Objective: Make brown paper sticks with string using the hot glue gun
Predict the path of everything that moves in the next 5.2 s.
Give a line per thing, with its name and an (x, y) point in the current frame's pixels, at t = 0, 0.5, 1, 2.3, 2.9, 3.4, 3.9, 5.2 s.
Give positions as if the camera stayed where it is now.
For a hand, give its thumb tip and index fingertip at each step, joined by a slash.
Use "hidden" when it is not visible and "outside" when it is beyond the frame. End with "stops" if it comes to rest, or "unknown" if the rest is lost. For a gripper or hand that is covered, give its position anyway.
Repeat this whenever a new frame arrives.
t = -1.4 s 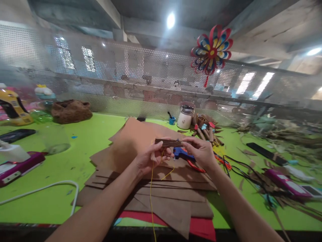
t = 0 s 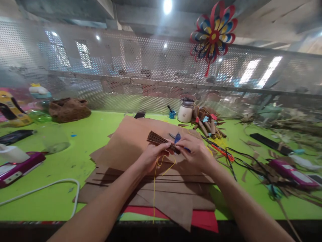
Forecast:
folded brown paper stick: (163, 143) (164, 144) (165, 145) (162, 142) (174, 135) (164, 153) (161, 152) (149, 144)
yellow string: (156, 171) (157, 172) (157, 172) (157, 171) (159, 164) (165, 172) (169, 178) (165, 180)
left hand: (171, 144)/(173, 144) (172, 146)/(175, 145) (172, 146)/(175, 145) (170, 143)/(174, 144) (144, 132)/(143, 127) (177, 146)/(175, 152) (164, 145)/(166, 151) (149, 134)/(153, 136)
right hand: (177, 148)/(174, 150) (177, 148)/(175, 153) (177, 149)/(175, 153) (173, 149)/(168, 145) (184, 141)/(180, 138) (180, 152)/(174, 149) (171, 151)/(168, 135) (177, 150)/(176, 156)

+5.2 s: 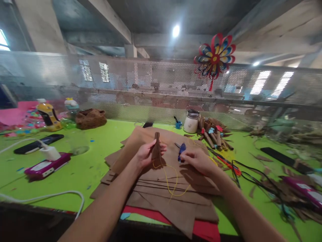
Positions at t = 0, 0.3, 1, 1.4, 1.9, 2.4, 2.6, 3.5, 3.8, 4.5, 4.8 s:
folded brown paper stick: (156, 151) (163, 154) (169, 165) (169, 166) (169, 166) (166, 164) (171, 150) (170, 153) (169, 153) (169, 156) (174, 162)
yellow string: (170, 186) (174, 190) (175, 189) (174, 189) (174, 189) (175, 189) (172, 182) (171, 180) (172, 181) (171, 177) (174, 182)
left hand: (157, 142)/(161, 143) (166, 150)/(169, 153) (174, 164)/(174, 170) (174, 165)/(172, 171) (174, 165)/(173, 171) (171, 156)/(173, 165) (159, 139)/(162, 143) (175, 153)/(178, 156) (172, 152)/(175, 153) (173, 152)/(174, 157) (179, 160)/(179, 166)
right hand: (181, 158)/(181, 164) (182, 153)/(178, 146) (181, 164)/(175, 157) (183, 165)/(176, 159) (182, 167)/(174, 162) (177, 166)/(172, 165) (180, 156)/(178, 156) (171, 156)/(175, 158) (170, 157)/(173, 158) (176, 152)/(177, 149) (176, 154)/(178, 144)

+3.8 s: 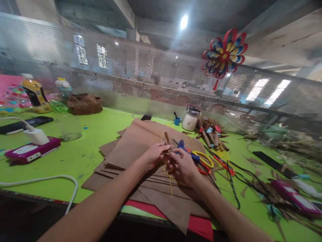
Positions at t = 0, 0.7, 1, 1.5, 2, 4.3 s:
folded brown paper stick: (169, 148) (168, 151) (173, 158) (171, 150) (157, 145) (163, 154)
yellow string: (170, 176) (169, 172) (172, 177) (171, 175) (165, 168) hidden
yellow string: hidden hidden hidden hidden (202, 149) (168, 145)
left hand: (172, 147)/(174, 148) (172, 148)/(173, 152) (178, 155)/(177, 161) (173, 150)/(176, 151) (159, 140)/(161, 140) (167, 150)/(170, 150)
right hand: (170, 152)/(171, 153) (176, 148)/(176, 144) (176, 149)/(177, 140) (189, 139)/(188, 140) (195, 134)/(195, 133) (156, 170)/(156, 177)

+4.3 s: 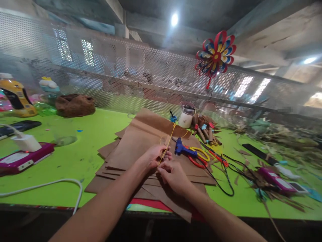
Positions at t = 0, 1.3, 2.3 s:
folded brown paper stick: (163, 152) (161, 150) (162, 145)
yellow string: (168, 143) (162, 140) (155, 181)
left hand: (167, 148)/(169, 148) (164, 142)/(167, 142) (164, 143)/(168, 143)
right hand: (158, 168)/(159, 175) (159, 180)/(158, 184) outside

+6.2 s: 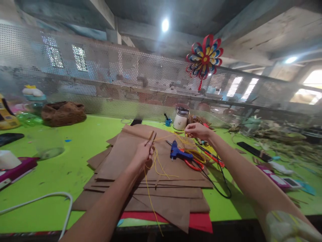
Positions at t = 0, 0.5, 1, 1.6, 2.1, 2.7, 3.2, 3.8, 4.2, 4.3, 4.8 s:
folded brown paper stick: (150, 145) (151, 143) (151, 142) (150, 143) (149, 141) (145, 141) (140, 141) (150, 144) (153, 140) (157, 141) (159, 145)
left hand: (153, 142)/(155, 145) (153, 142)/(155, 145) (153, 141)/(156, 144) (151, 142)/(154, 144) (150, 142)/(154, 144) (148, 140)/(150, 143) (143, 140)/(145, 142) (152, 143)/(154, 146) (155, 140)/(157, 146) (158, 142)/(160, 148) (161, 144)/(166, 146)
right hand: (185, 132)/(186, 133) (193, 123)/(193, 124) (194, 121)/(195, 123) (196, 126)/(195, 123) (197, 125)/(196, 125) (196, 131)/(196, 132) (211, 124)/(209, 126) (171, 116)/(170, 115) (163, 142)/(163, 145) (171, 138)/(172, 141) (170, 123)/(173, 123)

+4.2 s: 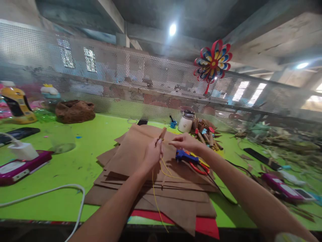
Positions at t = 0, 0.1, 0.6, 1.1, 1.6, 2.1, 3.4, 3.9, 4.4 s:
folded brown paper stick: (160, 140) (164, 141) (166, 145) (163, 143) (160, 141) (165, 145) (160, 146) (168, 149) (172, 149)
yellow string: (167, 171) (168, 172) (168, 173) (168, 172) (167, 171) (168, 171) (169, 173) (169, 177) (165, 180)
yellow string: (153, 183) (153, 182) (154, 183) (154, 181) (156, 183) (156, 182) (154, 182) (154, 204) (154, 204)
left hand: (162, 140)/(164, 146) (165, 142)/(167, 148) (168, 144)/(173, 147) (165, 142)/(169, 143) (161, 140)/(165, 140) (166, 143)/(170, 141) (163, 144)/(165, 146) (172, 150)/(174, 154) (174, 150)/(176, 153)
right hand: (171, 143)/(169, 146) (178, 139)/(179, 142) (178, 124)/(180, 125) (180, 136)/(182, 140) (171, 156)/(171, 154) (189, 135)/(188, 137) (157, 214)/(157, 213) (176, 135)/(178, 140) unknown

